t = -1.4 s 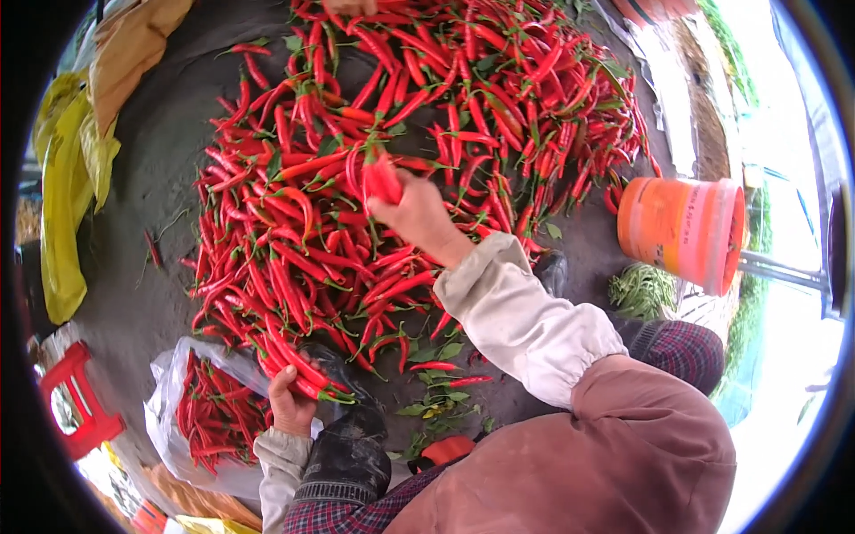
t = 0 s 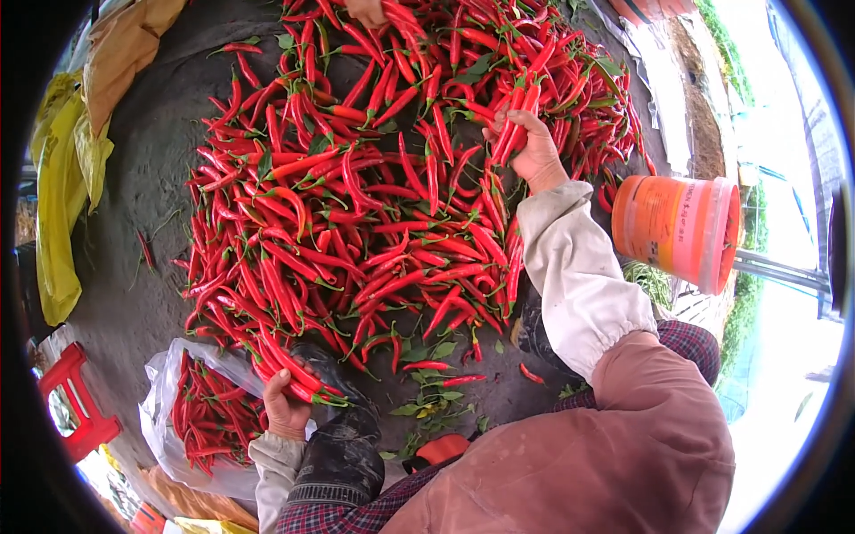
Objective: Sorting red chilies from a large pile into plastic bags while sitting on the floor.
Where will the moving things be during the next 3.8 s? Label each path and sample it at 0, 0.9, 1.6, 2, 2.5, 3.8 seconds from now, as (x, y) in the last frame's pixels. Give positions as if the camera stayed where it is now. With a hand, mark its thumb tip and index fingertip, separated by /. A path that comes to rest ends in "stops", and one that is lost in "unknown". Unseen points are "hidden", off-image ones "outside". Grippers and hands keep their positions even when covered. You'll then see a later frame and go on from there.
bunch of red chilies: (295, 372) (293, 369) (290, 367) (285, 364) (226, 399) outside
handful of red chilies: (516, 120) (497, 138) (372, 249) (311, 325) (242, 393) outside
left hand: (286, 373)/(286, 352) (289, 373)/(290, 353) (284, 368)/(289, 350) (285, 356)/(280, 323) (247, 419)/(238, 356) outside
right hand: (508, 112)/(497, 104) (494, 132)/(478, 118) (384, 236)/(349, 231) (308, 312)/(292, 309) (286, 450)/(242, 363) outside/(264, 533)

